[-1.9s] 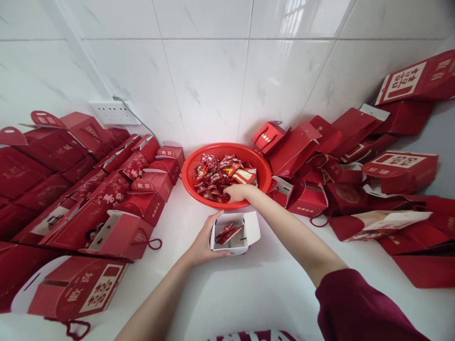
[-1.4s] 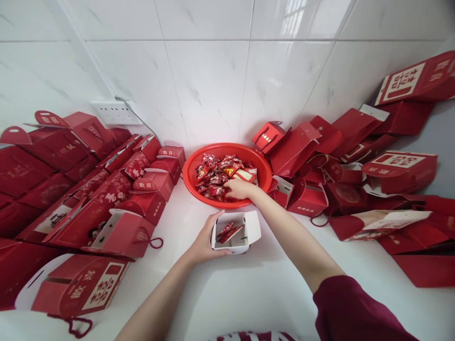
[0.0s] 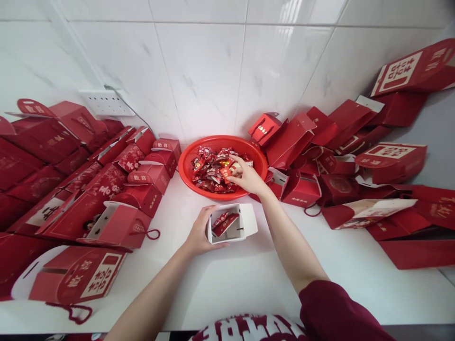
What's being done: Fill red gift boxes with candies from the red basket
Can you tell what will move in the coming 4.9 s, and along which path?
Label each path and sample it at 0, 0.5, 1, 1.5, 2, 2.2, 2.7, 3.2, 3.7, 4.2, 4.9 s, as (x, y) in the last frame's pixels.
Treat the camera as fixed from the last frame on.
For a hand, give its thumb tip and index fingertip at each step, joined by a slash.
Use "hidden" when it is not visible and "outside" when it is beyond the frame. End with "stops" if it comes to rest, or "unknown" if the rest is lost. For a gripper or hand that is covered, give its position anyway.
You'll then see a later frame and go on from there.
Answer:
small red gift box with white interior: (229, 225) (225, 220) (225, 222) (224, 226) (229, 227) (230, 230) (225, 237) (210, 235) (145, 123) (161, 135) (163, 133)
small orange-red wrapped candy: (227, 172) (227, 188) (231, 227) (232, 229) hidden hidden hidden hidden hidden hidden hidden
left hand: (227, 245)/(219, 206) (226, 238)/(216, 202) (222, 243)/(215, 200) (205, 235)/(204, 216) (218, 231)/(220, 227) (216, 231)/(221, 217) (213, 239)/(216, 226) (215, 252)/(210, 221) (150, 120)/(125, 101) (168, 130)/(154, 124) (169, 124)/(150, 120)
right hand: (230, 178)/(229, 159) (233, 184)/(229, 183) (246, 202)/(238, 196) (240, 262)/(242, 209) (239, 226)/(246, 204) (238, 230)/(243, 203) (237, 244)/(229, 236) (245, 241)/(237, 231) (249, 235)/(242, 224) (250, 228)/(241, 219) (251, 226)/(242, 217)

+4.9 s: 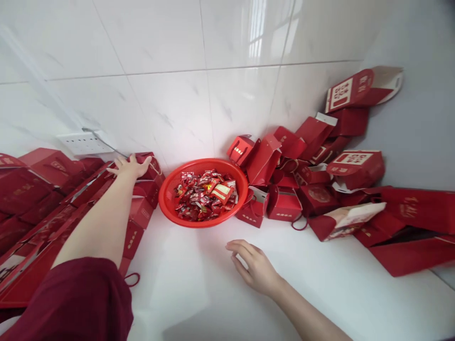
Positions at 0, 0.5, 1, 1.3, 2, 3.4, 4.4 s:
small red gift box with cord handle: (252, 207) (252, 207) (252, 207) (275, 233) (230, 268) (208, 269) (212, 274)
left hand: (152, 158)/(133, 156) (229, 221)/(232, 205) (259, 292)/(267, 264) (253, 284)/(258, 265) (213, 251)/(211, 253) (195, 262)/(187, 264) (220, 302)/(215, 244)
right hand: (237, 257)/(226, 248) (333, 210)/(341, 198) (265, 220)/(266, 204) (306, 230)/(292, 218) (230, 259)/(222, 255) (209, 303)/(202, 295) (210, 294)/(215, 285)

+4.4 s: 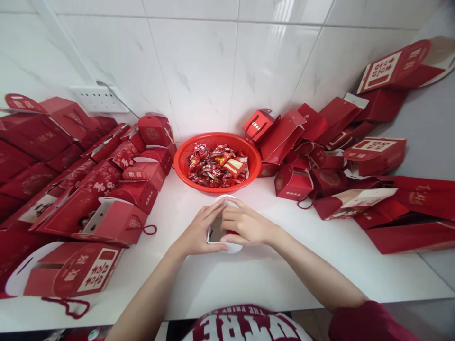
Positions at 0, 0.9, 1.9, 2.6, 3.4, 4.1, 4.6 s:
small red gift box with cord handle: (223, 227) (229, 222) (220, 214) stops
flat red candy packet: hidden hidden hidden hidden hidden (236, 169) (222, 220)
cream and red striped snack packet: (234, 167) (234, 167) (234, 167) (231, 162) (230, 161) (229, 160) (228, 156)
left hand: (228, 250)/(227, 204) (232, 244)/(222, 203) (221, 231)/(215, 196) (221, 229)/(215, 196) stops
right hand: (223, 239)/(226, 236) (245, 205)/(235, 213) unknown

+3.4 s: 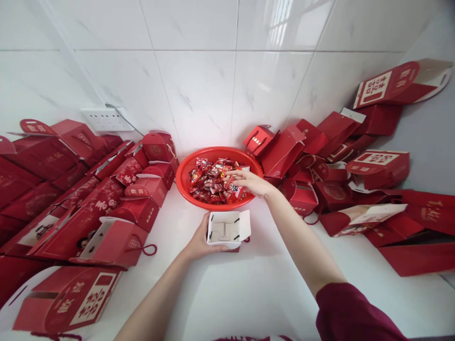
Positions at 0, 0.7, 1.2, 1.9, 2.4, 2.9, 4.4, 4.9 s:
flat red candy packet: hidden (240, 187) (226, 240) (224, 228) (223, 227) (224, 227) (223, 231) (225, 231)
cream and red striped snack packet: (233, 176) (232, 177) (231, 172) (229, 167) (230, 170) stops
right hand: (233, 182)/(225, 175) (237, 186)/(233, 173) (235, 184)/(226, 180) (232, 186)/(233, 182) (236, 191)/(237, 186) (235, 196)/(237, 192) (250, 234)/(254, 214) (255, 230)/(259, 223)

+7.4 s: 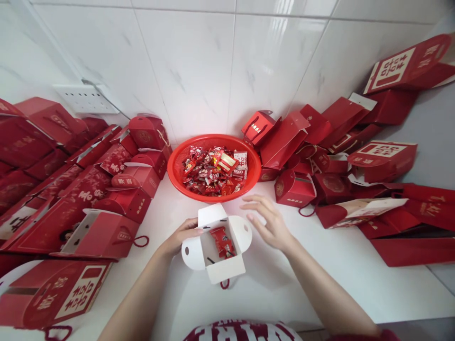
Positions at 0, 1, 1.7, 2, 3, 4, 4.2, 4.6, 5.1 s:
small red gift box with cord handle: (218, 243) (228, 252) (228, 252) (228, 252) (228, 252) (231, 248) (231, 246) (231, 249) (232, 257)
flat red candy packet: (220, 242) (227, 245) (227, 245) (227, 245) (227, 245) (233, 246) hidden hidden hidden
red candy packet with white cartoon print: (227, 246) (235, 253) (235, 253) (235, 253) (235, 253) (239, 254) hidden hidden hidden
small orange-red wrapped candy: hidden hidden hidden hidden (226, 198) (221, 258) hidden hidden hidden
left hand: (204, 233)/(213, 225) (196, 216)/(196, 208) unknown
right hand: (250, 215)/(241, 208) (237, 177)/(231, 175) (225, 186)/(227, 183) (222, 190)/(223, 185) (229, 195)/(232, 198) (263, 281)/(256, 212) (244, 255)/(250, 210) (242, 259)/(245, 217) (248, 291)/(238, 239)

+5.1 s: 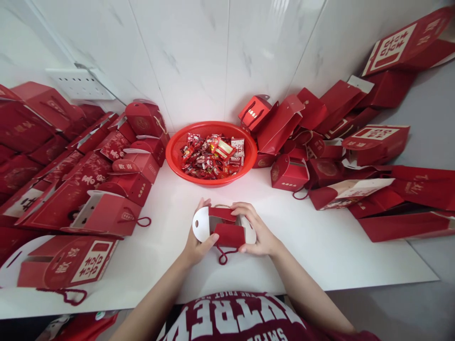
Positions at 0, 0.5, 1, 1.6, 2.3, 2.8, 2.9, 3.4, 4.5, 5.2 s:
small red gift box with cord handle: (225, 228) (223, 229) (222, 225) (197, 229) (120, 124) (135, 134) (136, 135) (132, 135) (137, 135) (123, 130)
left hand: (217, 233)/(200, 201) (221, 241)/(213, 209) (213, 231)/(220, 208) (205, 238)/(196, 211) (128, 116)/(97, 106) (138, 126)/(118, 121) (139, 128)/(122, 121) (136, 134)/(114, 105) (152, 137)/(131, 119) (156, 149)/(157, 137)
right hand: (238, 257)/(231, 215) (232, 256)/(222, 210) (227, 233)/(231, 202) (228, 236)/(216, 230) (233, 229)/(222, 228) (234, 226)/(223, 226) (234, 227)/(222, 226) (234, 228)/(222, 227) (232, 227)/(220, 227) (302, 214)/(292, 209)

